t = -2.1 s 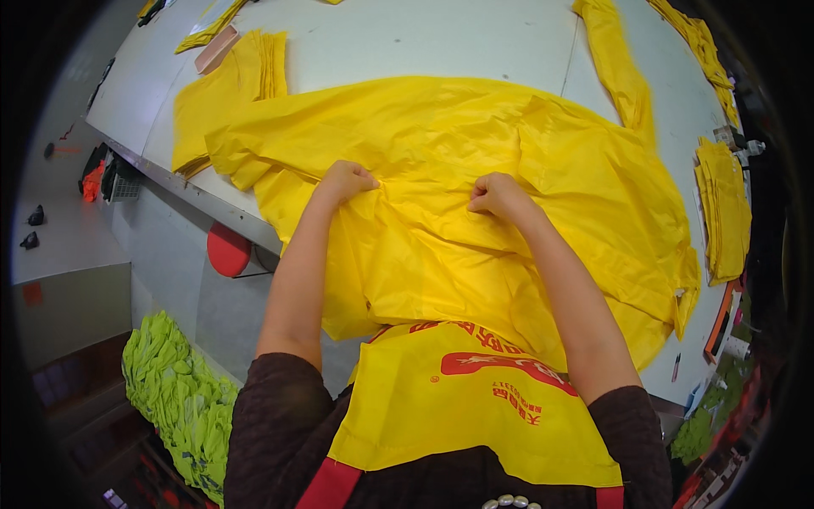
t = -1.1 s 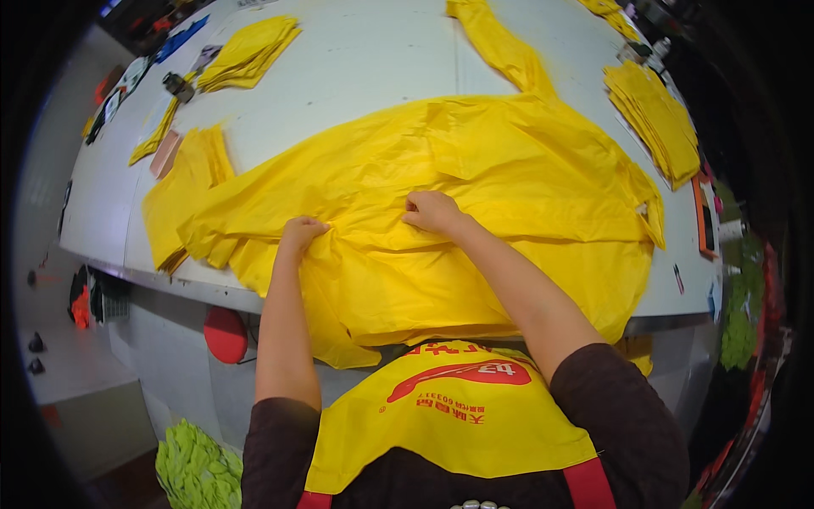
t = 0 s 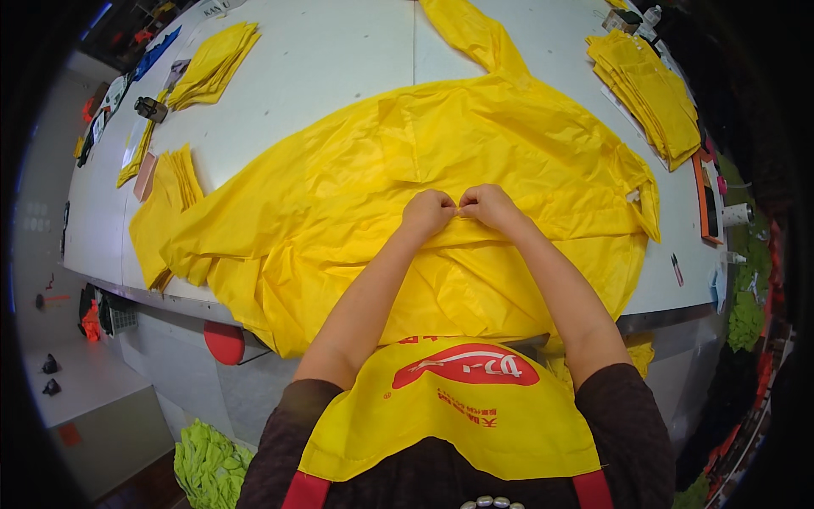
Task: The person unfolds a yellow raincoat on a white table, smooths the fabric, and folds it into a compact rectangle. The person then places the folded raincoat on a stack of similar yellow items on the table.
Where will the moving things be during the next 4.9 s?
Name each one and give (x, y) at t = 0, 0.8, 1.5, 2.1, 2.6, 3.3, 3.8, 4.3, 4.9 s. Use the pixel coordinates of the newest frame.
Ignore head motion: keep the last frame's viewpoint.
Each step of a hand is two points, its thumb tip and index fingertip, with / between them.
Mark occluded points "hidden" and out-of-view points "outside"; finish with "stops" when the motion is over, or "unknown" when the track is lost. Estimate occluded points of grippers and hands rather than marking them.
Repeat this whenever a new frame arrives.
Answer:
yellow raincoat: (426, 214) (456, 220) (470, 219) (480, 299) (329, 468) outside (443, 153) (385, 148) (335, 154)
left hand: (454, 213)/(450, 210) (426, 222)/(424, 219) (573, 311)/(568, 278) (465, 432)/(478, 406) outside unknown
right hand: (464, 211)/(465, 207) (566, 257)/(575, 242) (627, 191)/(638, 173) (547, 202)/(555, 166) (421, 357)/(390, 340) (491, 477)/(430, 457) (632, 254)/(611, 236) (600, 331)/(610, 314) (754, 227)/(743, 212)

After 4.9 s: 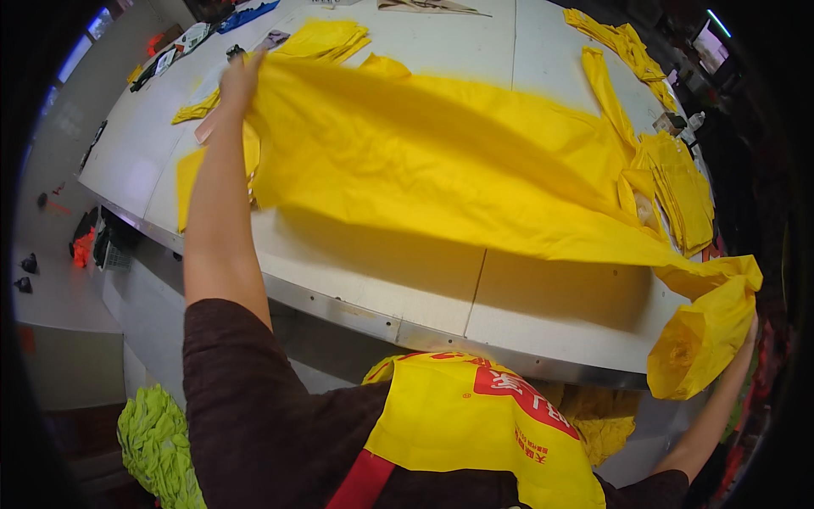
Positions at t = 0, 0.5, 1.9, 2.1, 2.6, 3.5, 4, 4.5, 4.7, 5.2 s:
yellow raincoat: (477, 172) (486, 207) (497, 215) (510, 197) (479, 189) (489, 175) (520, 208) (546, 216) (544, 222) (556, 247)
left hand: (257, 61)/(240, 70) (244, 210)/(227, 217) (387, 252)/(376, 236) (336, 156)/(325, 150) (344, 57)/(342, 64) (363, 47)/(354, 37) (356, 152)/(335, 140) (368, 207)/(347, 186) (342, 232)/(315, 218) (385, 282)/(375, 249)
right hand: (745, 301)/(737, 290) (640, 405)/(635, 403) (656, 266)/(674, 264) (650, 222)/(667, 217) (603, 149)/(598, 146) (589, 133)/(591, 125) (553, 205)/(563, 185) (637, 252)/(653, 252) (632, 283)/(649, 288) (621, 349)/(630, 344)

